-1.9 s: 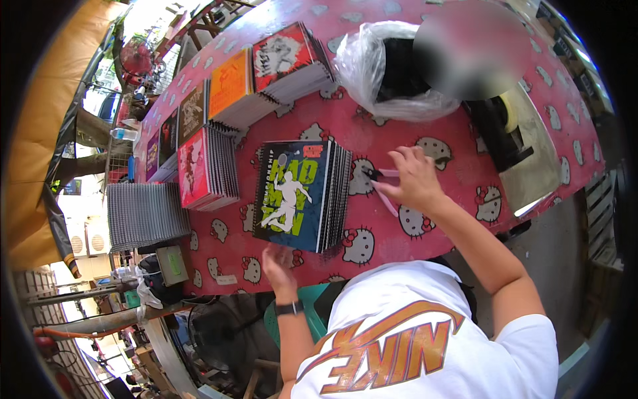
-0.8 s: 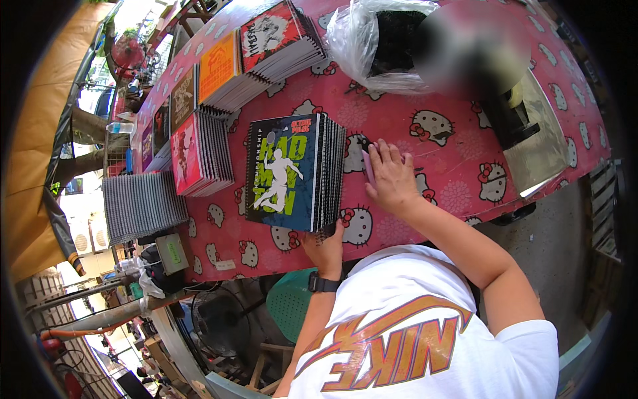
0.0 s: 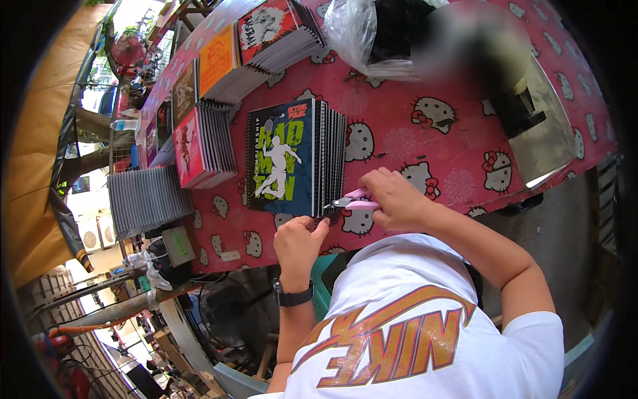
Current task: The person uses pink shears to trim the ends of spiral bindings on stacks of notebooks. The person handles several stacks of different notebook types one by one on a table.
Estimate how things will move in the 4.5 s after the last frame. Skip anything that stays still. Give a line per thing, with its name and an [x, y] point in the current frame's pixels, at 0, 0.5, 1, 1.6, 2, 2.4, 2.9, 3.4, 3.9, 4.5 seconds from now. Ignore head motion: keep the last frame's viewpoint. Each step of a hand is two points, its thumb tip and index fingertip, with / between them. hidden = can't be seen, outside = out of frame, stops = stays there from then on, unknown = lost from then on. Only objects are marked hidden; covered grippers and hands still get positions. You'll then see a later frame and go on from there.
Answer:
left hand: [326, 220]/[313, 228] [326, 220]/[315, 229] [325, 218]/[313, 227] [326, 222]/[318, 228] [326, 224]/[320, 228] [325, 222]/[319, 221] [332, 219]/[327, 222] stops
right hand: [374, 209]/[364, 188] [366, 213]/[358, 190] [358, 210]/[363, 195] [363, 209]/[363, 195] [368, 206]/[361, 185] [367, 208]/[362, 190] [368, 204]/[361, 185] [367, 205]/[361, 188] [371, 202]/[364, 182] [371, 212]/[366, 194]

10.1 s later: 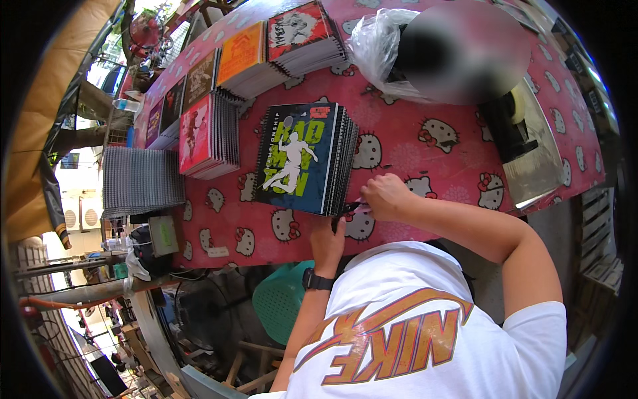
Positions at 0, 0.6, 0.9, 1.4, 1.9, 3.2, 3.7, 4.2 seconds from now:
pink shears: [357, 205] [407, 192] [429, 175] [348, 198] [330, 219] stops
left hand: [344, 219]/[336, 220] [410, 56]/[390, 35] [256, 133]/[224, 125] [273, 193]/[287, 181] [274, 193]/[289, 186] stops
right hand: [373, 213]/[374, 200] [415, 207]/[414, 184] [418, 192]/[415, 180] [334, 191]/[335, 192] [335, 232]/[319, 203] [333, 228]/[323, 207] [332, 232]/[324, 213] [335, 230]/[329, 219]

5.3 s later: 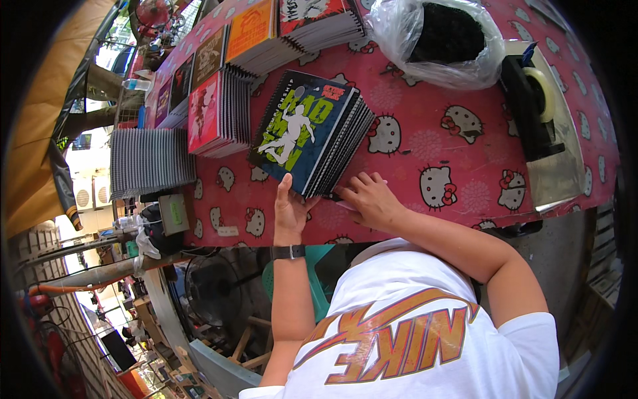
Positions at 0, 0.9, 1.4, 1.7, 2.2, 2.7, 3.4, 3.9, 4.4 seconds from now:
pink shears: [344, 201] [343, 199] [342, 201] [344, 200] [344, 201] [344, 201] [359, 196] [342, 199] [365, 191]
right hand: [352, 212]/[341, 192] [345, 208]/[343, 198] [350, 210]/[341, 194] [346, 205]/[350, 201] [351, 205]/[345, 195] [353, 205]/[345, 195] [344, 198]/[345, 197] [351, 210]/[346, 195] [348, 195]/[348, 194]

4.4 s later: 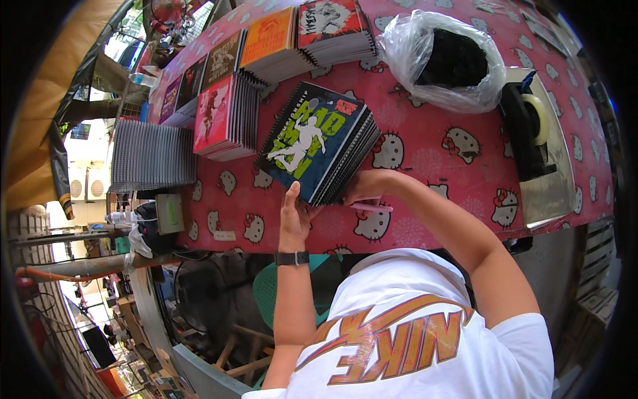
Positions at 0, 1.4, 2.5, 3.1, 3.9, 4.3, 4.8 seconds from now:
pink shears: [365, 205] [452, 162] stops
stack of blue badminton notebooks: [316, 143] [346, 82] [329, 84] stops
tall stack of orange volleyball notebooks: [152, 156] [152, 156] [152, 156] [152, 156] [168, 130] [160, 145] [151, 157]
left hand: [294, 183]/[305, 177] [313, 103]/[330, 100] [145, 212]/[147, 204] [196, 198]/[188, 192] [204, 210]/[193, 204] [193, 208]/[184, 203] [193, 190]/[188, 187]
right hand: [347, 209]/[347, 207] [382, 98]/[395, 97] [207, 169]/[210, 171] [214, 136]/[220, 128] [225, 100]/[224, 107] [214, 107]/[218, 115] [209, 110]/[216, 119]

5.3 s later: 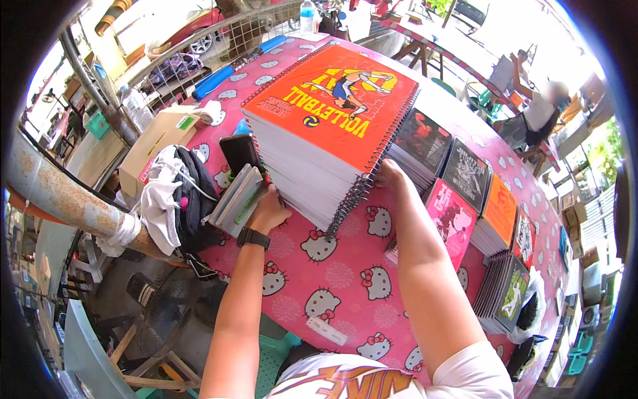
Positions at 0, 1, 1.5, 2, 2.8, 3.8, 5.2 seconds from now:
tall stack of orange volleyball notebooks: [329, 132] [330, 135] [341, 164] [364, 219] [353, 227] [305, 223] [269, 214]
small desk calendar with brown base: [238, 201] [238, 201] [238, 201] [238, 201] [254, 209] hidden hidden
left hand: [286, 210]/[275, 188] [292, 214]/[289, 199] [291, 227]/[292, 213] [290, 284]/[281, 274] [247, 226]/[235, 211] [277, 286]/[273, 273] [274, 331]/[268, 320]
right hand: [371, 157]/[366, 165] [363, 169]/[364, 176] [376, 186]/[374, 191] [392, 232]/[386, 232] [383, 245]/[376, 242] [353, 292]/[358, 272] [460, 381]/[488, 364]

